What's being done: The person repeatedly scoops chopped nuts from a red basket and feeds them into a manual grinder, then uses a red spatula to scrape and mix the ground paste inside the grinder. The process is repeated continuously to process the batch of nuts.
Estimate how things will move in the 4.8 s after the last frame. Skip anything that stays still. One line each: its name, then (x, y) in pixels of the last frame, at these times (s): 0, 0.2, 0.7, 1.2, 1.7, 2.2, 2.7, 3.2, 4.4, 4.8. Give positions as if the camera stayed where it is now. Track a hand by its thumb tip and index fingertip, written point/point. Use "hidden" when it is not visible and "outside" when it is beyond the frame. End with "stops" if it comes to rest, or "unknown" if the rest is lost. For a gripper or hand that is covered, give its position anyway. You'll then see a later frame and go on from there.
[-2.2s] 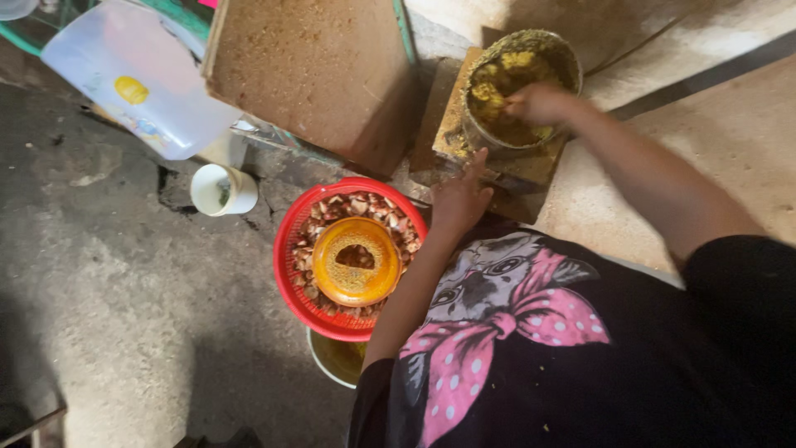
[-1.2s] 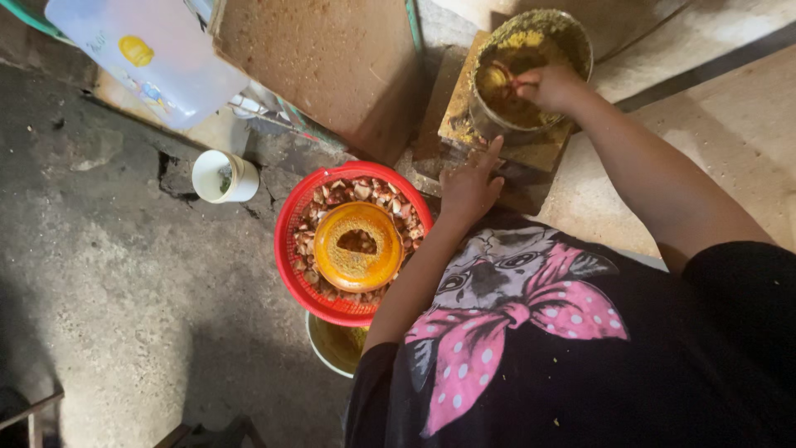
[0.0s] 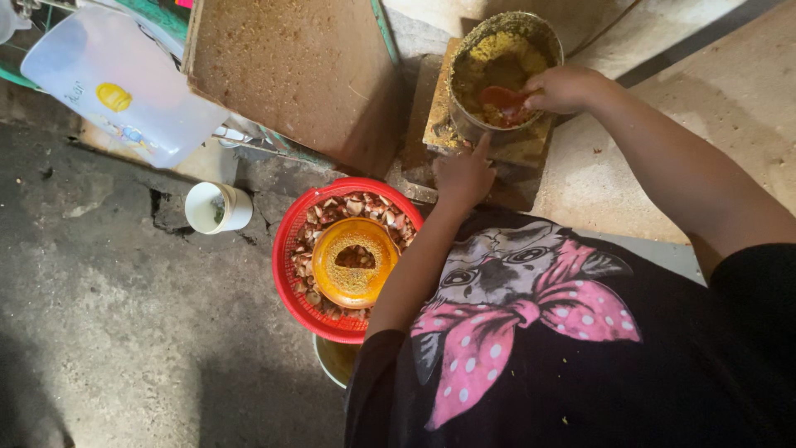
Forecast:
red plastic spatula: (507, 98) (520, 95) (522, 102) (493, 83) (495, 93) (505, 111) (522, 103) (533, 46) (500, 102) (513, 97)
left hand: (493, 172)/(485, 131) (487, 178)/(478, 140) (497, 170)/(481, 119) (498, 177)/(481, 129) (496, 176)/(486, 127) (492, 172)/(484, 126) (487, 170)/(488, 121) (489, 167)/(486, 123) (479, 173)/(487, 122) (475, 173)/(484, 123)
right hand: (526, 108)/(524, 94) (544, 100)/(539, 95) (518, 84)/(510, 84) (498, 96)/(493, 88) (495, 98)/(495, 89) (512, 120)/(504, 111) (531, 106)/(530, 94) (555, 50)/(550, 35) (502, 100)/(511, 105) (511, 105)/(512, 98)

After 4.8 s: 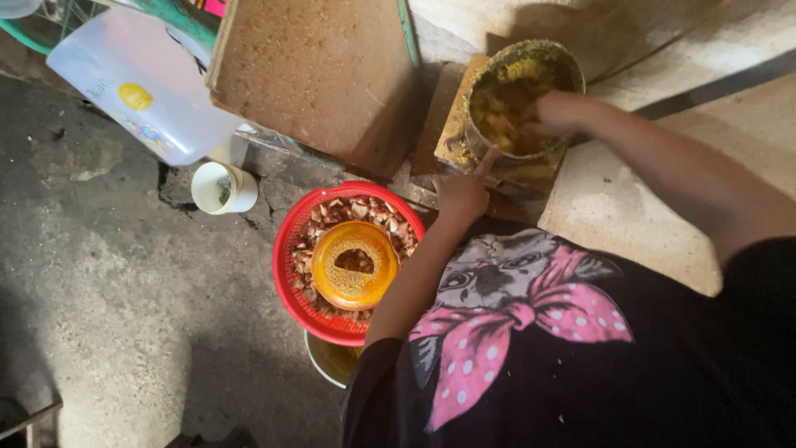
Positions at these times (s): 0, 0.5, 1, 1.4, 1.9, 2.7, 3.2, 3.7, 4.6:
red plastic spatula: (522, 122) (518, 137) (534, 112) (544, 93) (540, 75) (551, 114) (526, 144) (508, 123) (506, 130)
left hand: (476, 195)/(491, 147) (491, 185)/(494, 142) (481, 189)/(494, 143) (480, 187)/(494, 144) (483, 188)/(494, 146) (489, 191)/(490, 145) (484, 192)/(493, 143) (477, 193)/(493, 145) (474, 191)/(493, 146)
right hand: (520, 130)/(522, 123) (525, 145)/(537, 140) (548, 121)/(554, 122) (569, 108)/(562, 94) (575, 73)/(564, 68) (575, 118)/(575, 120) (539, 149)/(529, 146) (519, 128)/(512, 126) (504, 134)/(506, 127)

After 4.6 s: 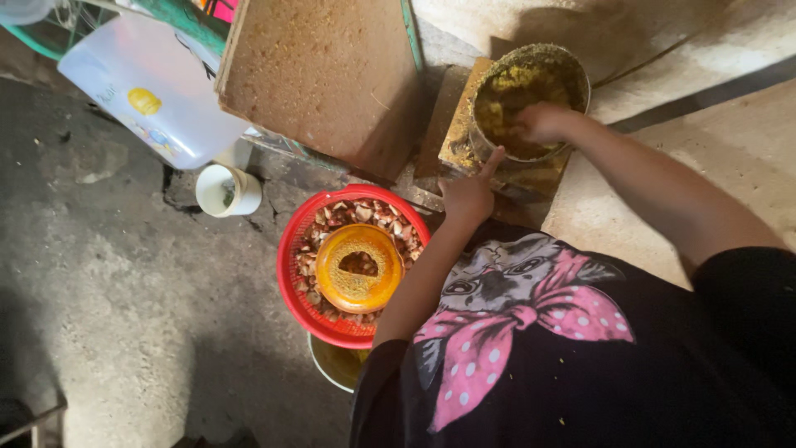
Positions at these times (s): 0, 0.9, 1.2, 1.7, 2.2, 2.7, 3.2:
red plastic spatula: (512, 128) (526, 129) (519, 135) (525, 97) (557, 45) (517, 70) (552, 111)
right hand: (510, 133)/(513, 126) (526, 139)/(524, 133) (523, 144)/(536, 137) (550, 115)/(544, 108) (588, 55)/(585, 47) (547, 65)/(546, 56) (587, 110)/(588, 113)

